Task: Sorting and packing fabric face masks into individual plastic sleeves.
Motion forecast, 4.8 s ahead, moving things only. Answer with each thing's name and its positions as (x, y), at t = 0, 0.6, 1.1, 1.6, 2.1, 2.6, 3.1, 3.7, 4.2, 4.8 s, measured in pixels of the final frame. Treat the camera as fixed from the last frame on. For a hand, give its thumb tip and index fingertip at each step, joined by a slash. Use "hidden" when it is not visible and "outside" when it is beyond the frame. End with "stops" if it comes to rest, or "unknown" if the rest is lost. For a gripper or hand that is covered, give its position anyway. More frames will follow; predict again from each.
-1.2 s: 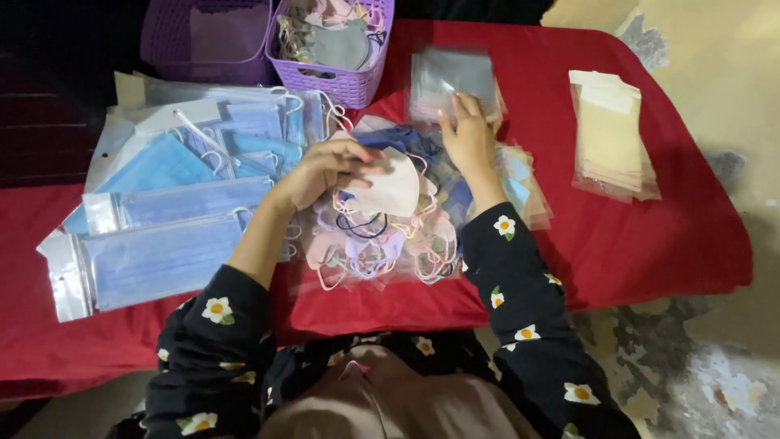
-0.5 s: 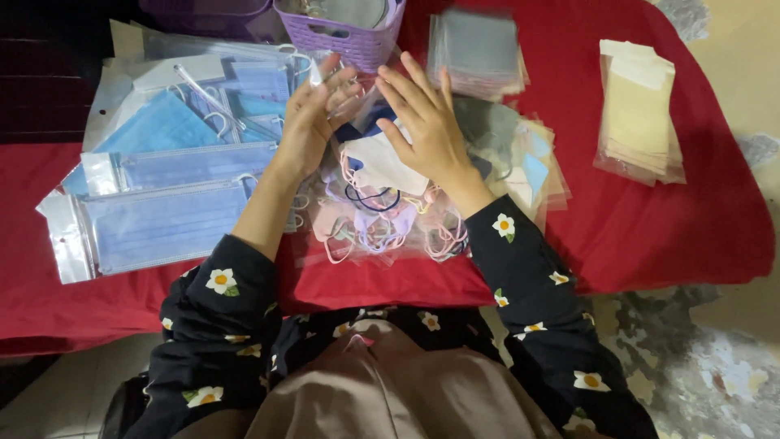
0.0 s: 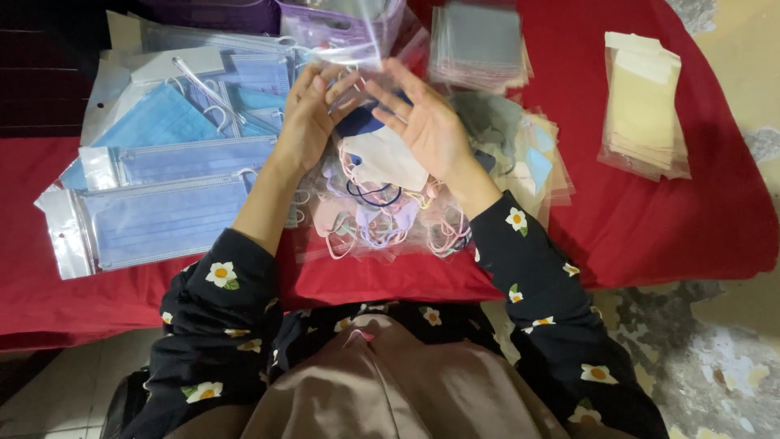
pale pink fabric face mask: (388, 159) (390, 154) (395, 137) (398, 120) (422, 98) (405, 114) (385, 130) (371, 94) (368, 105) (376, 99)
clear plastic sleeve: (356, 49) (335, 57) (295, 70) (297, 74) (297, 70) (314, 81) (334, 88) (359, 78) (378, 72) hidden
left hand: (325, 78)/(334, 75) (321, 74)/(324, 66) (313, 69)/(313, 63) (312, 69)/(314, 62) (314, 69)/(316, 64) (328, 76)/(330, 78) (350, 92)/(349, 69) (334, 76)/(305, 33) (351, 90)/(325, 37) (368, 109)/(355, 57)
right hand: (413, 87)/(391, 60) (400, 166)/(443, 166) (415, 134)/(406, 85) (421, 104)/(426, 104) (441, 75)/(444, 67) (416, 88)/(426, 82) (392, 110)/(412, 89) (396, 101)/(389, 101) (395, 102)/(401, 124) (405, 91)/(406, 113)

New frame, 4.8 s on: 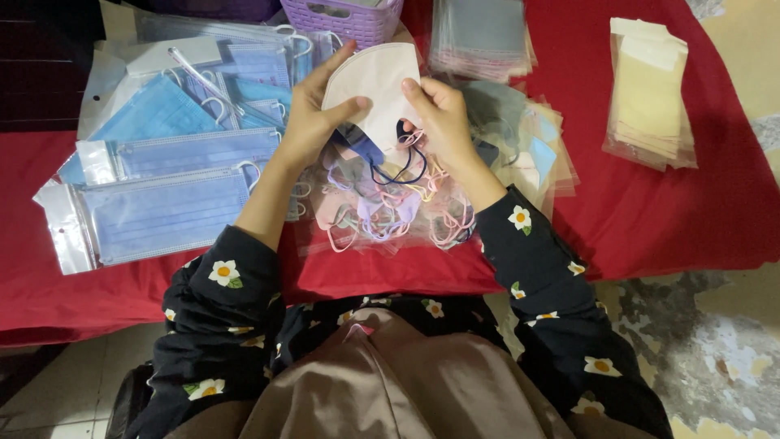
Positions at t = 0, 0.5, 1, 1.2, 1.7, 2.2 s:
pale pink fabric face mask: (374, 89) (369, 76) (372, 72) (373, 69) (377, 72) (384, 62)
left hand: (367, 100)/(352, 46) (360, 90)/(335, 32) (375, 104)/(361, 73) (379, 103)/(356, 131) (371, 96)/(370, 69) (386, 115)/(393, 115)
right hand: (404, 81)/(405, 104) (396, 92)/(393, 85) (399, 89)/(392, 80) (401, 88)/(395, 76) (396, 94)/(395, 73) (408, 83)/(405, 66)

